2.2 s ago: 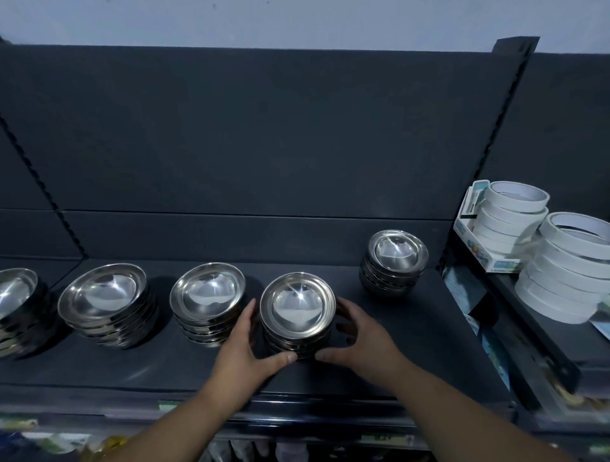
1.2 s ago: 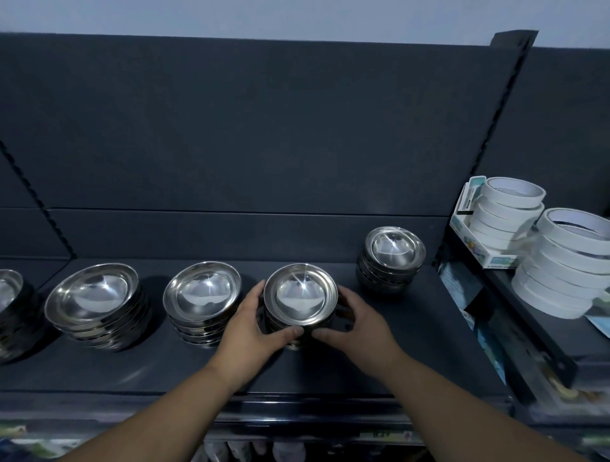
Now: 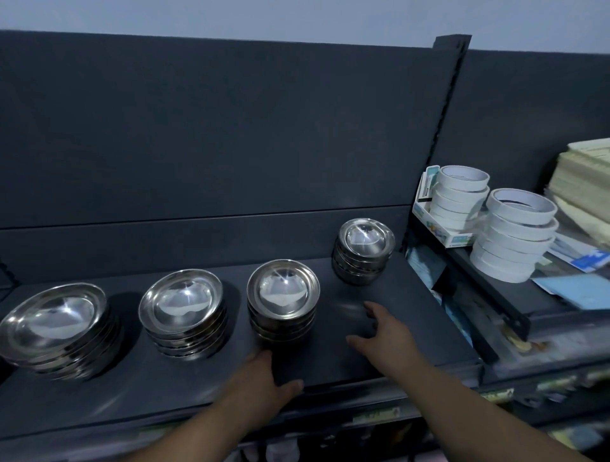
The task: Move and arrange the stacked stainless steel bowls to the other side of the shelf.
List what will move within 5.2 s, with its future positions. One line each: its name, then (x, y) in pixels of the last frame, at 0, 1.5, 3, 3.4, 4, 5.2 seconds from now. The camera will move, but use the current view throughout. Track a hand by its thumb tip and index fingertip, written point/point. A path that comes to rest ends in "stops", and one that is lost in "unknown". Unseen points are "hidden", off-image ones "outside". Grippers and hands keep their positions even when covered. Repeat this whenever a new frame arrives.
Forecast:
stack of stainless steel bowls: (363, 250) (368, 243) (400, 296) stops
left hand: (305, 378)/(281, 351) (342, 265)/(349, 216) (400, 333)/(353, 274) (392, 337)/(355, 285) (407, 337)/(372, 290) (406, 332)/(361, 277)
right hand: (346, 340)/(364, 302) (376, 280)/(393, 239) (414, 338)/(413, 279) (412, 336)/(414, 280) (414, 333)/(415, 274) (413, 332)/(413, 280)

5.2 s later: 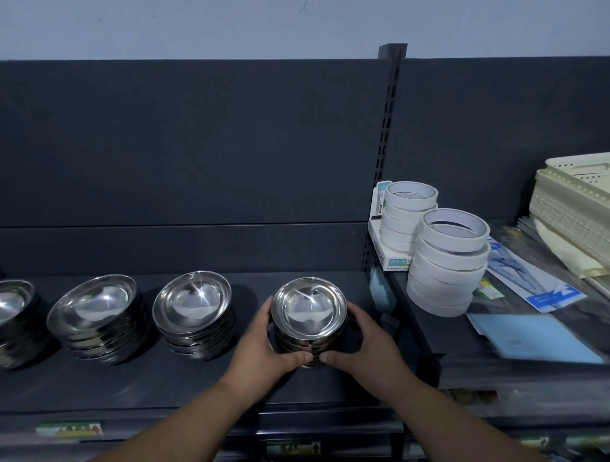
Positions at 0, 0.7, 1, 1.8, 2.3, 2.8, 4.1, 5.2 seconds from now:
stack of stainless steel bowls: (309, 318) (310, 317) (309, 318) (310, 318) (310, 316) (310, 317) (296, 300) (306, 308)
left hand: (311, 360)/(278, 295) (314, 357)/(284, 295) (317, 354)/(291, 301) (318, 351)/(285, 293) (316, 343)/(280, 285) (317, 353)/(267, 289) (296, 349)/(269, 298) (195, 386)/(185, 371)
right hand: (321, 360)/(338, 303) (322, 358)/(335, 304) (323, 360)/(337, 304) (319, 352)/(341, 293) (320, 348)/(345, 292) (321, 359)/(339, 300) (310, 345)/(324, 287) (256, 398)/(266, 367)

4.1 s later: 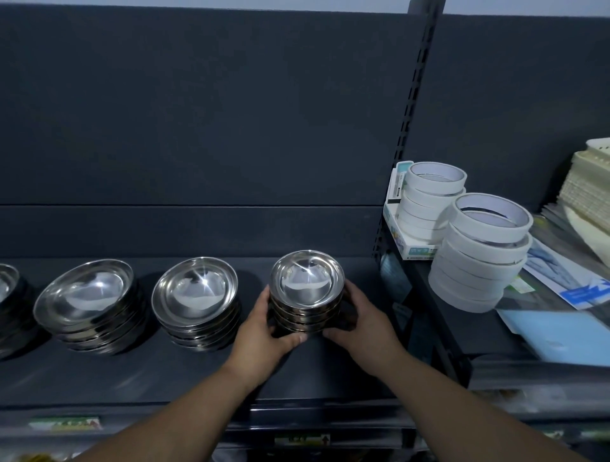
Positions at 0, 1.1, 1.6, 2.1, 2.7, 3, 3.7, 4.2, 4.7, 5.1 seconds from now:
stack of stainless steel bowls: (307, 290) (333, 296) stops
left hand: (307, 341)/(277, 286) (200, 380)/(188, 364) (90, 362)/(49, 324) (102, 355)/(73, 302) (133, 369)/(128, 355) (182, 352)/(160, 292) (192, 341)/(168, 281) (190, 333)/(168, 278) (182, 333)/(169, 280) (189, 331)/(171, 283)
right hand: (322, 337)/(337, 276) (266, 395)/(276, 361) (169, 363)/(220, 328) (166, 347)/(246, 301) (181, 353)/(252, 301) (197, 351)/(243, 289) (204, 349)/(236, 286) (204, 343)/(233, 287) (206, 342)/(230, 289) (210, 341)/(231, 290)

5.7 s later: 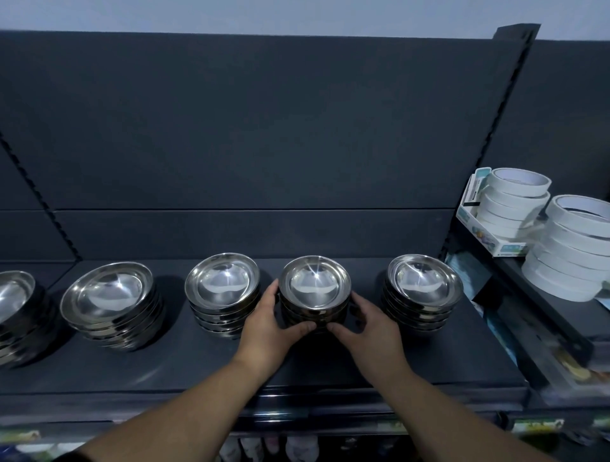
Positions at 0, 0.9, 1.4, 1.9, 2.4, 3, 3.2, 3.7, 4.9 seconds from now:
stack of stainless steel bowls: (112, 305) (112, 305) (112, 305) (112, 305) (112, 305) (112, 305) (112, 305) (112, 305) (96, 305)
stack of stainless steel bowls: (21, 317) (21, 317) (21, 317) (21, 317) (21, 317) (21, 317) (21, 317) (8, 317) (1, 305)
left hand: (315, 328)/(285, 278) (315, 326)/(284, 276) (315, 342)/(273, 291) (318, 341)/(287, 291) (266, 377)/(252, 337) outside outside outside (83, 350)/(66, 288)
right hand: (328, 327)/(344, 287) (326, 328)/(344, 289) (322, 344)/(345, 297) (327, 347)/(339, 300) (307, 373)/(333, 344) (56, 436)/(114, 383) (62, 411)/(114, 361) (93, 350)/(136, 319) (91, 343)/(133, 282)

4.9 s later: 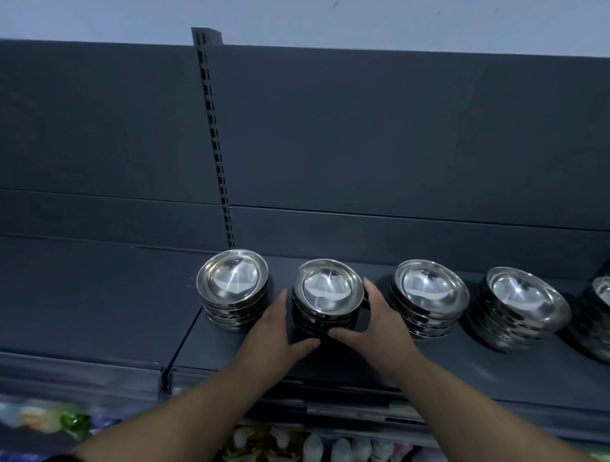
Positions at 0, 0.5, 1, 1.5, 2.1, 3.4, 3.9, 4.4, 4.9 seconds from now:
left hand: (319, 339)/(290, 279) (319, 328)/(303, 290) (321, 330)/(299, 280) (330, 322)/(305, 279) (328, 328)/(301, 280) (338, 323)/(306, 275) (335, 319)/(307, 274) (291, 356)/(276, 324) (227, 341)/(188, 293)
right hand: (331, 333)/(353, 279) (335, 329)/(354, 275) (335, 332)/(355, 279) (335, 331)/(350, 283) (336, 334)/(350, 286) (335, 330)/(352, 291) (335, 333)/(350, 294) (325, 358)/(352, 336) (298, 352)/(348, 331)

